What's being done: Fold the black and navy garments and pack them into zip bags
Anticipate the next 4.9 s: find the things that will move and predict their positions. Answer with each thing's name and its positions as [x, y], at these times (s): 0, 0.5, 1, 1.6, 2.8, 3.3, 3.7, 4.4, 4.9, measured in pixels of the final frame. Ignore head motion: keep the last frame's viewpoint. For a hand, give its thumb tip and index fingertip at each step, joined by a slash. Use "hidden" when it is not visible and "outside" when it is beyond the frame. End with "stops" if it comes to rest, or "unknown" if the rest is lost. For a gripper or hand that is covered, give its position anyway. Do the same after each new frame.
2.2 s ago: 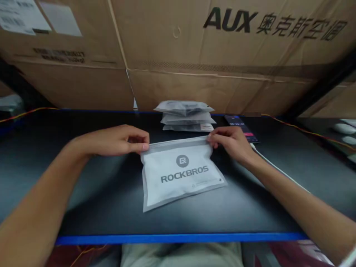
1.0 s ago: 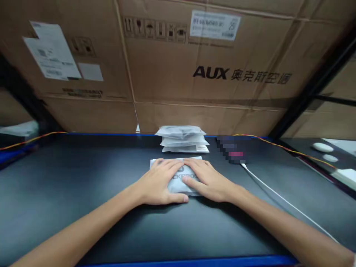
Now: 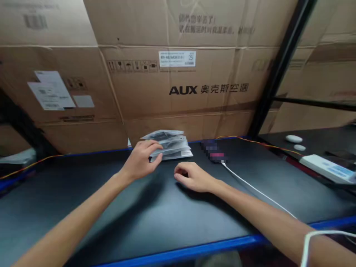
frosted ROCKBROS zip bag: [162, 136] [161, 136] [161, 136] [161, 136] [165, 185] [153, 203] [156, 204] stops
left hand: [161, 155]/[164, 150] [163, 179]/[165, 165] [162, 176]/[161, 170] [162, 161]/[164, 157] [144, 189]/[150, 187] [165, 189]/[168, 171] [168, 189]/[171, 170] [167, 187]/[168, 171] [162, 178]/[164, 170]
right hand: [175, 175]/[175, 177] [170, 176]/[172, 169] [171, 172]/[175, 174] [173, 172]/[175, 174] [174, 166]/[172, 168] [172, 173]/[168, 169] [175, 175]/[172, 176] [181, 198]/[179, 196] [173, 184]/[168, 176]

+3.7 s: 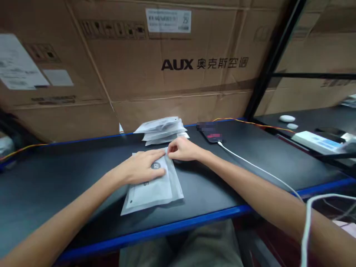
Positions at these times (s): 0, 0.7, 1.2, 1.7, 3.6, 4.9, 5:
frosted ROCKBROS zip bag: [152, 184] [153, 183] [153, 182] [153, 180] [118, 150] [98, 150] [98, 150]
left hand: [164, 169]/[167, 151] [164, 167]/[164, 153] [158, 158]/[160, 152] [156, 156]/[160, 154] [130, 137]/[124, 145] [122, 161]/[123, 163] [127, 148]/[129, 151]
right hand: [171, 156]/[169, 158] [178, 176]/[176, 174] [170, 164]/[164, 156] [165, 156]/[162, 151] [168, 148]/[167, 150] [192, 158]/[181, 155] [192, 159]/[180, 156]

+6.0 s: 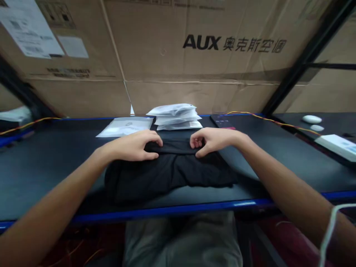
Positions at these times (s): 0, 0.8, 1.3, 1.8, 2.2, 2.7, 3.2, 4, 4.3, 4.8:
frosted ROCKBROS zip bag: [172, 110] [172, 110] [170, 110] [161, 122] [174, 145] [165, 143] [158, 146] [156, 154] [150, 146] [160, 144]
black garment: [170, 169] [171, 186] [166, 194] stops
left hand: [159, 156]/[162, 150] [163, 156]/[165, 145] [169, 138]/[170, 126] [151, 123]/[155, 121] [170, 131]/[171, 132] [169, 126]/[168, 130] [164, 119]/[161, 128] [160, 115]/[158, 122] [149, 110]/[149, 119] unknown
right hand: [198, 156]/[195, 150] [189, 147]/[187, 142] [191, 122]/[184, 115] [186, 120]/[183, 117] [191, 109]/[193, 115] [192, 119]/[195, 124] [189, 123]/[192, 130] [181, 121]/[188, 133] [172, 134]/[179, 144] [169, 136]/[171, 137]

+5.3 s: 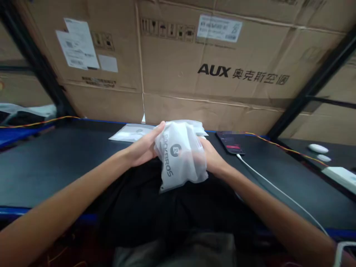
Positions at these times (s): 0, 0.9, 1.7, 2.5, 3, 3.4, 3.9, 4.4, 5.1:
frosted ROCKBROS zip bag: [179, 154] [143, 130] [137, 132] stops
black garment: hidden [187, 146] [194, 154] [170, 149] [171, 180] [170, 178] [174, 172] [177, 188] [171, 186]
left hand: [166, 122]/[178, 132] [140, 126]/[140, 117] [162, 137]/[164, 128] [150, 149]/[157, 142] [157, 178]/[173, 166] [144, 145]/[136, 149] [161, 148]/[162, 144] [161, 193]/[154, 182] [153, 175]/[159, 164]
right hand: [180, 153]/[179, 146] [188, 147]/[188, 135] [185, 151]/[189, 140] [209, 143]/[204, 138] [199, 173]/[189, 161] [211, 191]/[196, 181] [198, 143]/[198, 142] [198, 192]/[192, 178] [177, 172]/[174, 161]

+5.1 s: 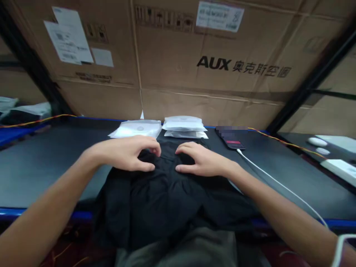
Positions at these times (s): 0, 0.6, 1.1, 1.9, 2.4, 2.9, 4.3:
frosted ROCKBROS zip bag: [184, 123] [186, 120] [190, 132] [214, 110] [201, 104] [181, 120] [135, 127]
black garment: [172, 182] [176, 209] stops
black garment: hidden hidden hidden [174, 136] [177, 160] [177, 160] [187, 130]
left hand: [153, 171]/[159, 160] [180, 166]/[183, 152] [183, 147]/[183, 145] [166, 138]/[167, 136] [166, 135]/[169, 119] [159, 123]/[154, 123] [166, 144]/[170, 127]
right hand: [177, 168]/[174, 156] [194, 130]/[192, 122] [203, 115]/[210, 125] [219, 105]/[214, 115] [204, 115]/[201, 116] [192, 124]/[190, 128] [192, 125]/[186, 129]

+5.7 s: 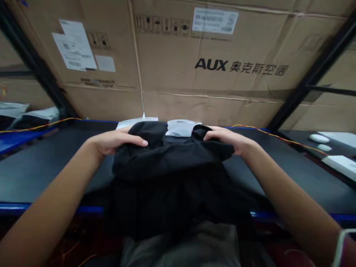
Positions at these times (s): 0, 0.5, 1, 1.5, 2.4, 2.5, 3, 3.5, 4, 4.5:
frosted ROCKBROS zip bag: [181, 128] [181, 128] [181, 128] [181, 128] [181, 128] [181, 128] [181, 128] [181, 128] [181, 126] [187, 113]
black garment: [171, 154] [173, 163] [172, 158] [176, 161] [181, 160] [182, 161] [180, 177] stops
left hand: [149, 148]/[154, 137] [158, 155]/[172, 137] [161, 141]/[162, 138] [165, 143]/[165, 144] [173, 167]/[166, 160] [170, 170]/[164, 163] [145, 195]/[156, 190] [129, 182]/[136, 175] [149, 175]/[152, 170] [176, 124]/[173, 123]
right hand: [203, 140]/[199, 136] [201, 157]/[198, 154] [207, 137]/[204, 134] [202, 153]/[195, 146] [200, 138]/[197, 133] [195, 146]/[194, 139] [225, 191]/[208, 183] [194, 143]/[191, 142] [187, 132]/[185, 131] [200, 99]/[199, 101]

